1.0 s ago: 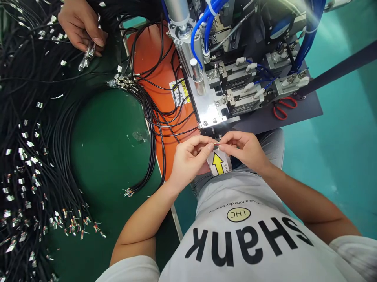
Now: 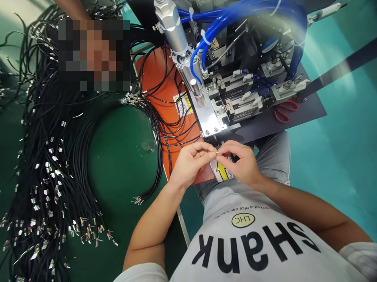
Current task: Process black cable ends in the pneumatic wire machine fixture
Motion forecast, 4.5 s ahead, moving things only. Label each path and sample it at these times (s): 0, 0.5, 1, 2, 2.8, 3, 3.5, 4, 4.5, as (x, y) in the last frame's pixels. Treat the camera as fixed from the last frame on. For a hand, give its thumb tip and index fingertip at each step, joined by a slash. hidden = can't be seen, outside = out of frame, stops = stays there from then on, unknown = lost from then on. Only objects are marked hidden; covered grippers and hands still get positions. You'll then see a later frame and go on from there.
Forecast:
black cable: (176, 139) (175, 138) (174, 139) (177, 142) (178, 143) (178, 143) (179, 142) (182, 145) (184, 144)
left hand: (217, 155)/(215, 151) (217, 152)/(215, 150) (216, 154)/(214, 150) (217, 150)/(215, 153) (217, 149)/(214, 152) (217, 149)/(214, 152) (218, 150)/(215, 152) (213, 151)/(217, 147) (212, 149)/(218, 143)
right hand: (217, 156)/(218, 160) (216, 155)/(217, 160) (218, 156)/(218, 161) (217, 152)/(218, 152) (216, 152)/(218, 152) (218, 152)/(218, 151) (219, 148)/(220, 151) (224, 141)/(226, 143) (223, 139)/(226, 142)

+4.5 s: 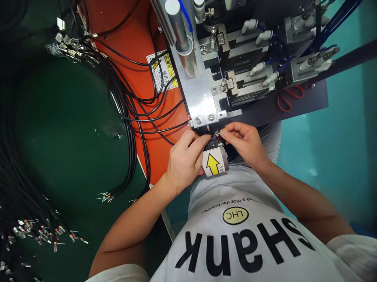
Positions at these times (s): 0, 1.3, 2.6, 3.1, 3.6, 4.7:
left hand: (204, 145)/(212, 138) (206, 145)/(212, 136) (207, 147)/(213, 137) (206, 147)/(212, 136) (206, 151)/(215, 137) (186, 164)/(194, 146)
right hand: (220, 132)/(222, 136) (221, 133)/(223, 135) (224, 133)/(223, 140) (223, 133)/(224, 137) (225, 131)/(222, 131) (236, 130)/(229, 137)

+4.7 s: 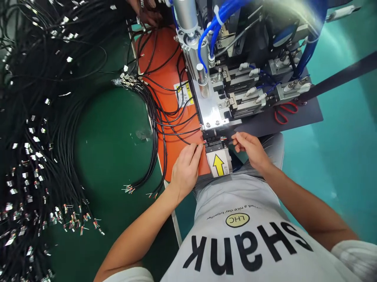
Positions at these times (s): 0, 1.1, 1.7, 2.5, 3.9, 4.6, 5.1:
black cable: hidden (176, 133) (165, 138) (169, 146) (174, 140) stops
left hand: (196, 159)/(203, 143) (202, 166)/(210, 158) (195, 163)/(192, 163) (218, 156)/(224, 149) (223, 149)/(221, 146) (221, 145)/(220, 145) (219, 146)/(218, 147)
right hand: (235, 132)/(231, 139) (240, 148)/(237, 152) (214, 159)/(214, 156) (229, 147)/(230, 146) (222, 150)/(224, 153) (221, 149)/(223, 153) (220, 151)/(221, 154)

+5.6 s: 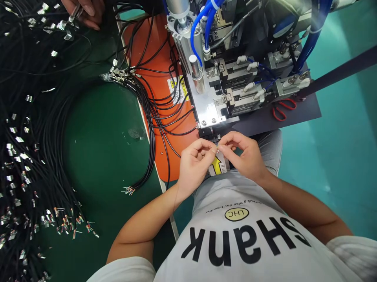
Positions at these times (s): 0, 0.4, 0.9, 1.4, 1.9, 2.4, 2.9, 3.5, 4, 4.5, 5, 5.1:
black cable: (170, 145) (169, 144) (170, 144) (170, 144) (170, 144) (171, 144) (170, 142) (170, 142) (170, 143) (165, 152) (165, 146) (165, 146)
left hand: (220, 147)/(216, 152) (219, 147)/(215, 151) (219, 146)/(215, 151) (219, 146)/(214, 151) (220, 146)/(215, 151) (220, 147)/(215, 151) (218, 146)/(215, 150) (218, 146)/(215, 150) (219, 146)/(216, 150) (210, 150)/(215, 145) (205, 142)/(215, 136) (206, 142)/(215, 136)
right hand: (220, 147)/(220, 149) (217, 147)/(219, 148) (218, 147)/(218, 149) (218, 148)/(219, 149) (218, 147)/(219, 149) (218, 147)/(220, 148) (218, 147)/(218, 148) (219, 147)/(220, 149) (221, 145)/(219, 147) (224, 139)/(226, 142) (220, 130)/(222, 135) (220, 130)/(222, 135)

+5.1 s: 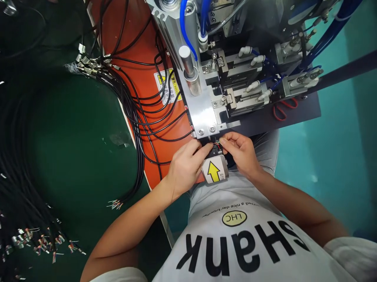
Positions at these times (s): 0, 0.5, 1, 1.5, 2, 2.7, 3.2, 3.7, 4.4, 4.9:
left hand: (204, 154)/(214, 146) (204, 154)/(214, 145) (207, 155)/(215, 146) (207, 155)/(216, 146) (211, 155)/(216, 144) (210, 156)/(216, 145) (207, 158)/(215, 148) (205, 156)/(213, 148) (198, 162)/(206, 148) (186, 170)/(193, 153)
right hand: (220, 140)/(222, 143) (220, 140)/(223, 144) (220, 140)/(223, 144) (220, 139)/(224, 144) (222, 139)/(223, 143) (224, 143)/(223, 147) (222, 141)/(219, 141) (222, 139)/(223, 143) (218, 138)/(220, 145) (233, 139)/(234, 146)

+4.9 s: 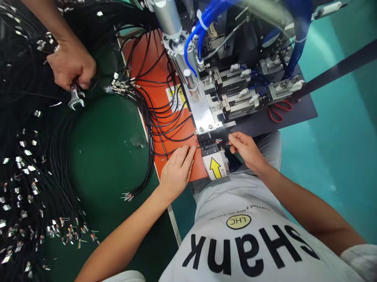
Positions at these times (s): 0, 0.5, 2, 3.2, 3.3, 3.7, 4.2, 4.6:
black cable: (165, 154) (155, 155) hidden hidden hidden hidden hidden hidden
left hand: (190, 163)/(196, 147) (182, 160)/(186, 147) (205, 173)/(208, 168) (214, 167)/(218, 165) (213, 167)/(218, 166) (212, 162)/(215, 161) (213, 160)/(212, 159) (212, 158)/(211, 157)
right hand: (229, 135)/(231, 143) (237, 148)/(238, 149) (228, 152)/(229, 156) (222, 162)/(220, 164) (222, 162)/(218, 164) (227, 150)/(226, 150) (217, 158)/(219, 157) (216, 155)/(217, 155)

